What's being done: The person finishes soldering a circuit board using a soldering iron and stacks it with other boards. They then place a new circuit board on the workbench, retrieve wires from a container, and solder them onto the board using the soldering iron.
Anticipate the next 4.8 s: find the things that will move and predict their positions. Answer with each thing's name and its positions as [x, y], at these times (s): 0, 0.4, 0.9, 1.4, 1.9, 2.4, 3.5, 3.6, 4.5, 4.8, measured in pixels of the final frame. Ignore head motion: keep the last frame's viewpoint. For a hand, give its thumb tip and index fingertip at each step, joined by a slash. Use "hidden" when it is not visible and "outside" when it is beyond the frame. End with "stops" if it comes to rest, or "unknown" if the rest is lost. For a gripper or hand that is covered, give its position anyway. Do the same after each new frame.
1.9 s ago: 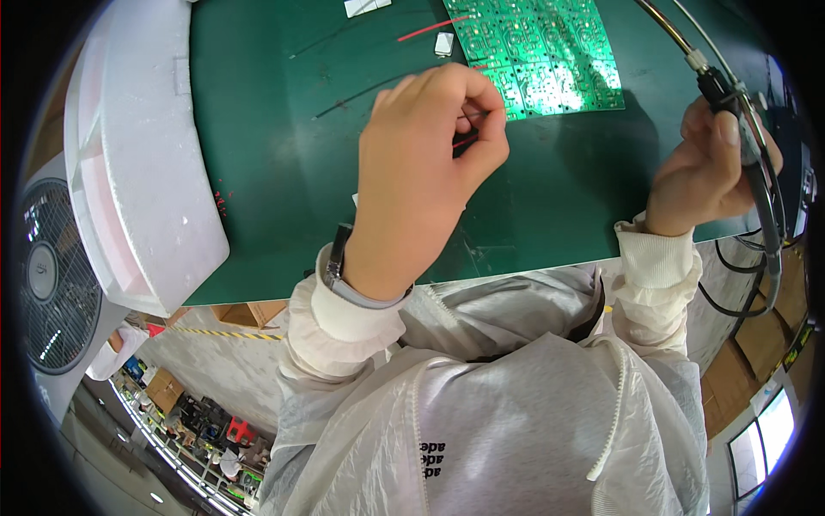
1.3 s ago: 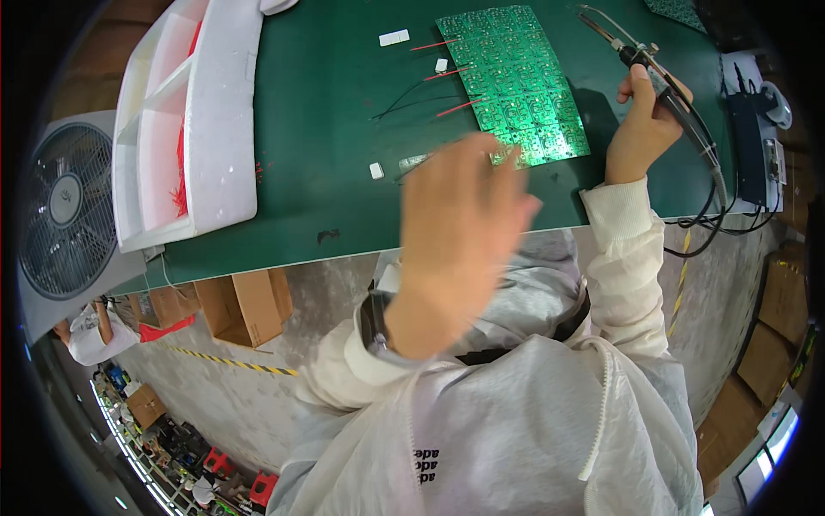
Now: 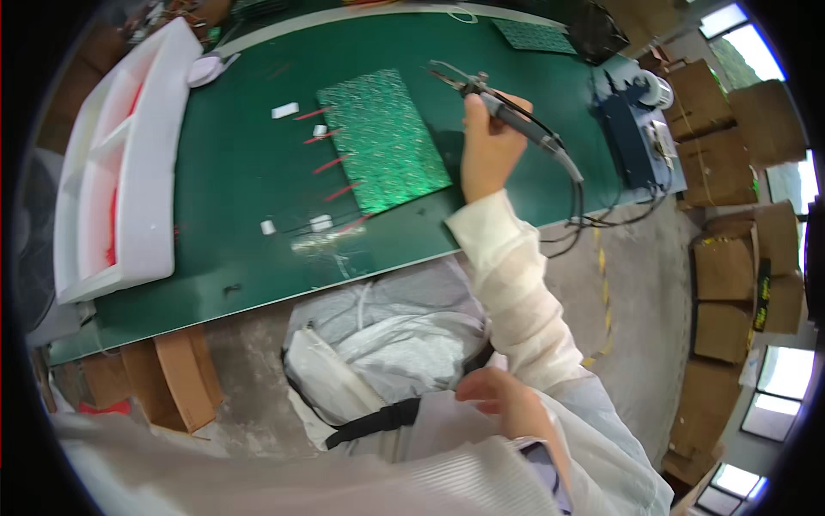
soldering iron with solder feed tube: [496, 106] [510, 110] [509, 107] [495, 106] [502, 104] [493, 101] [480, 118] [481, 112] [446, 77] [449, 77]
yellow wire: hidden hidden hidden hidden hidden hidden [73, 91] hidden [311, 90] [314, 81]
left hand: [409, 340]/[373, 342] [289, 376]/[253, 391] [281, 405]/[240, 422] [242, 471]/[201, 494] [404, 483]/[442, 494] [328, 199]/[330, 179] [66, 117]/[68, 114] unknown
right hand: [470, 100]/[489, 97] [485, 105]/[500, 100] [481, 99]/[497, 97] [468, 100]/[486, 97] [484, 101]/[502, 100] [484, 104]/[499, 101] [459, 119]/[480, 109] [460, 113]/[482, 103] [431, 76]/[457, 70] [439, 77]/[459, 69]

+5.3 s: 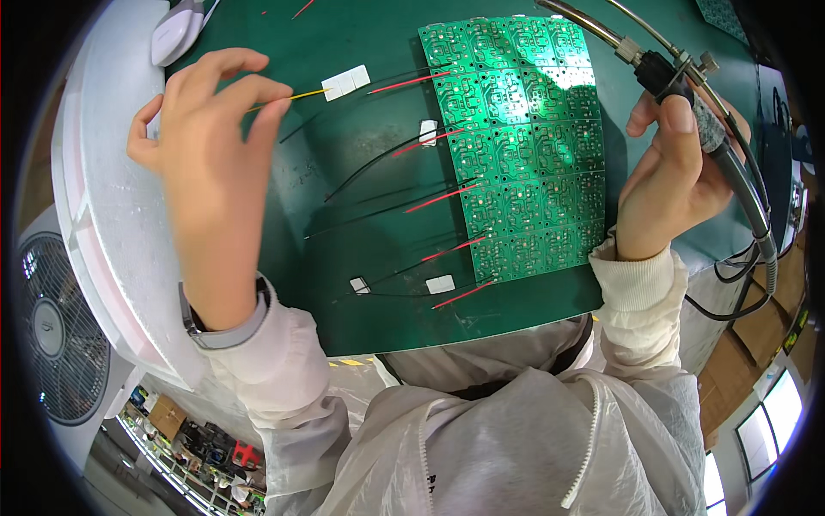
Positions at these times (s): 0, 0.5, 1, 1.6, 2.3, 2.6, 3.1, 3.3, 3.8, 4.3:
soldering iron with solder feed tube: [681, 98] [682, 97] [670, 103] [650, 109] [649, 109] [647, 109] [645, 112] [645, 113] stops
yellow wire: [264, 104] [166, 128] [391, 42] [402, 57] [398, 61] [397, 62] [399, 60] [396, 57] stops
left hand: [273, 101]/[276, 88] [133, 104]/[158, 61] [447, 48]/[449, 37] [452, 57]/[454, 45] [447, 62]/[447, 50] [452, 60]/[450, 47] [452, 58]/[452, 47] [451, 57]/[454, 46] [451, 59]/[446, 51] [490, 66]/[480, 56]
right hand: [670, 93]/[699, 85] [682, 109]/[692, 81] [664, 102]/[672, 82] [654, 108]/[655, 91] [655, 110]/[659, 88] [651, 109]/[657, 91] [646, 111]/[651, 89] [645, 117]/[650, 92] [641, 121]/[649, 96] [634, 125]/[652, 95]

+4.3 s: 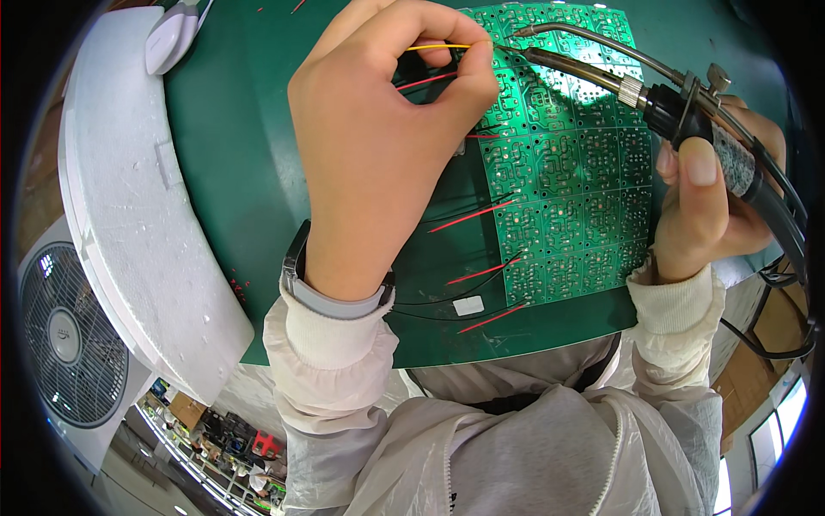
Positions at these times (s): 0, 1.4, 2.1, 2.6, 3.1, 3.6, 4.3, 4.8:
soldering iron with solder feed tube: [696, 133] [686, 151] [738, 124] [724, 206] [682, 234] [665, 201] [668, 194] [721, 154]
yellow wire: [415, 48] [421, 53] [382, 84] stops
yellow wire: hidden hidden hidden hidden hidden [53, 229] [275, 156] [422, 96]
yellow wire: hidden hidden hidden hidden hidden [53, 229] [281, 152] [298, 215]
left hand: [526, 64]/[514, 51] [507, 63]/[502, 50] [394, 64]/[386, 10] [77, 188]/[77, 177] [103, 156]/[104, 157] [37, 226]/[39, 217] [276, 173]/[279, 164] [431, 99]/[427, 91]
right hand: [692, 145]/[707, 107] [665, 159]/[713, 124] [723, 123]/[756, 113] [704, 204]/[732, 185] [675, 247]/[703, 222] [643, 208]/[683, 182] [644, 199]/[686, 178] [707, 162]/[732, 143]

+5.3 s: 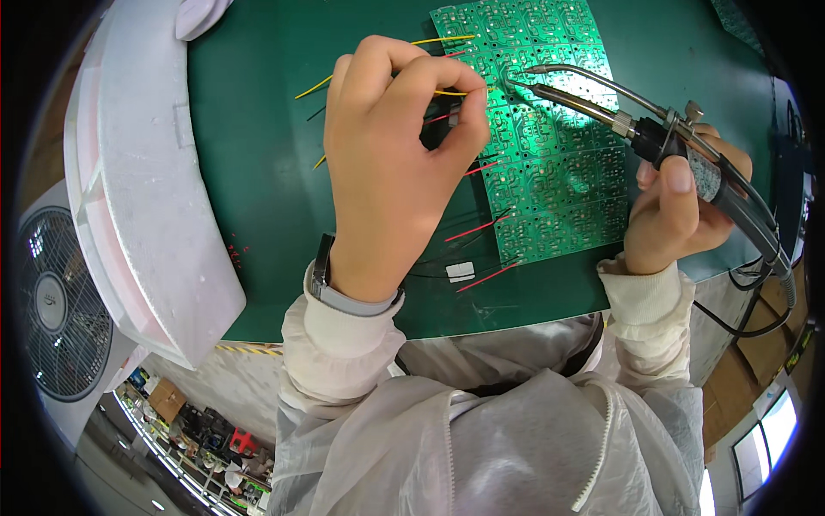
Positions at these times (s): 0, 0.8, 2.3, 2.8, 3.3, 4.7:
soldering iron with solder feed tube: [673, 155] [665, 148] [657, 149] [654, 155] [649, 158] [648, 172]
left hand: [459, 96]/[463, 82] [483, 97]/[490, 84] [484, 92]/[485, 80] unknown
right hand: [664, 157]/[688, 135] [666, 144]/[683, 127] [657, 158]/[675, 127] [652, 166]/[681, 123] [643, 164]/[677, 123] [632, 188]/[685, 145]

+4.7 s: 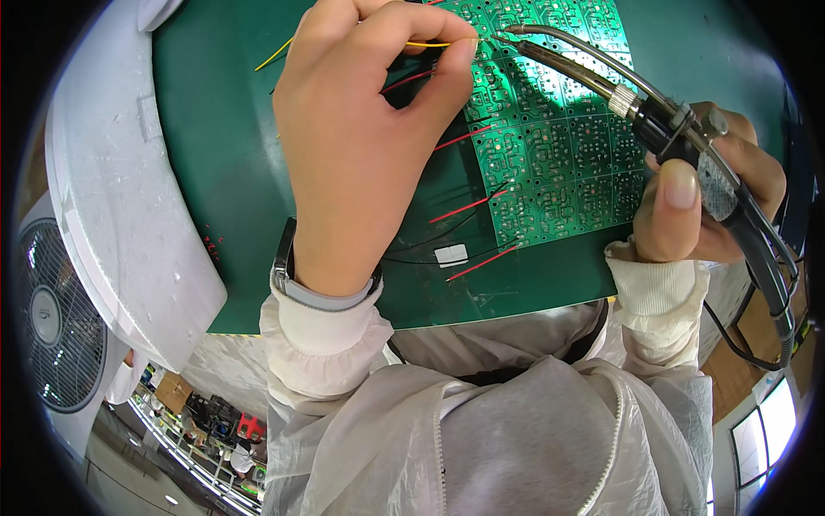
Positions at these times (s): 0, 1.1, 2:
soldering iron with solder feed tube: [679, 150] [673, 141] [698, 141]
yellow wire: [419, 45] [427, 45] [400, 64]
yellow wire: hidden [283, 130] [297, 96]
left hand: [476, 56]/[482, 37] [478, 45]/[478, 27] [389, 20]/outside
right hand: [662, 168]/[720, 121] [643, 157]/[707, 116] [697, 142]/[731, 119]

